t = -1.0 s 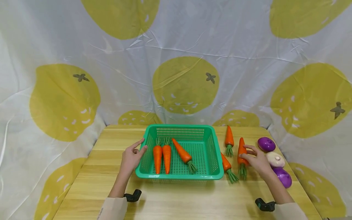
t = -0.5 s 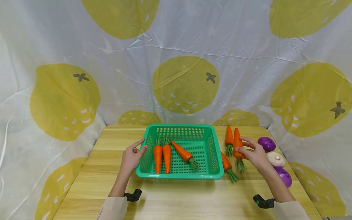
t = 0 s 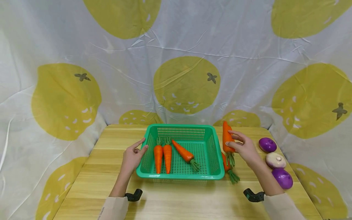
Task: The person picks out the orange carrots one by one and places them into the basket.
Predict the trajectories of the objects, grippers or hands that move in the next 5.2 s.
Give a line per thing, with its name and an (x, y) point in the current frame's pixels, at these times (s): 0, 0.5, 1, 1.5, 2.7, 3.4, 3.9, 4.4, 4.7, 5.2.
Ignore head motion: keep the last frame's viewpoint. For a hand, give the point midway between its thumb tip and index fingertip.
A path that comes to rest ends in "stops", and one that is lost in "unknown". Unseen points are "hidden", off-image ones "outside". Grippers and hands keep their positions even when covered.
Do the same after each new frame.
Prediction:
orange carrot: (228, 139) (212, 136) (201, 138) (195, 141) (186, 154) stops
right hand: (225, 137) (208, 134) (197, 137) (191, 141) (181, 153) (183, 152) (186, 144) (196, 142) (205, 139) (220, 138)

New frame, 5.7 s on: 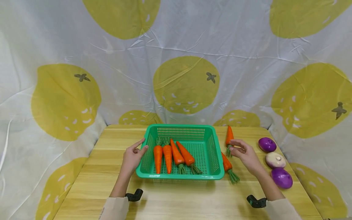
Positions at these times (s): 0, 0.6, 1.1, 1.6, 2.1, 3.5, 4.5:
orange carrot: (227, 163) (227, 163) (227, 163) (226, 164) (226, 163) (220, 140) (194, 140)
right hand: (227, 145) (221, 154) (219, 159) (217, 163) (221, 161) (218, 142) (191, 142)

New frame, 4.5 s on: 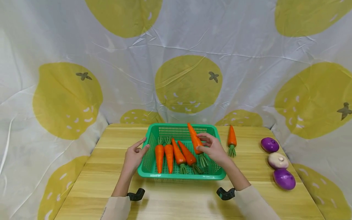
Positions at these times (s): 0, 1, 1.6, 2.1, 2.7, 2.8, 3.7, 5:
orange carrot: (196, 140) (193, 146) (195, 149) (194, 151) (194, 152) (194, 151) (195, 154) (195, 154)
right hand: (193, 142) (190, 148) (191, 152) (189, 154) (188, 151) (189, 150) (204, 137) (228, 132)

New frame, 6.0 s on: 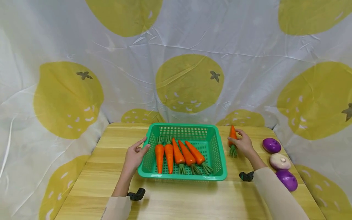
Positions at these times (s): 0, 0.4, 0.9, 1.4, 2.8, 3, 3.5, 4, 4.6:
orange carrot: (233, 137) (231, 137) (231, 138) (234, 135) (211, 133) (206, 134) (200, 139) (200, 142) (201, 147)
right hand: (229, 134) (228, 137) (228, 139) (231, 135) (207, 135) (203, 137) (197, 143) (197, 145) (198, 147)

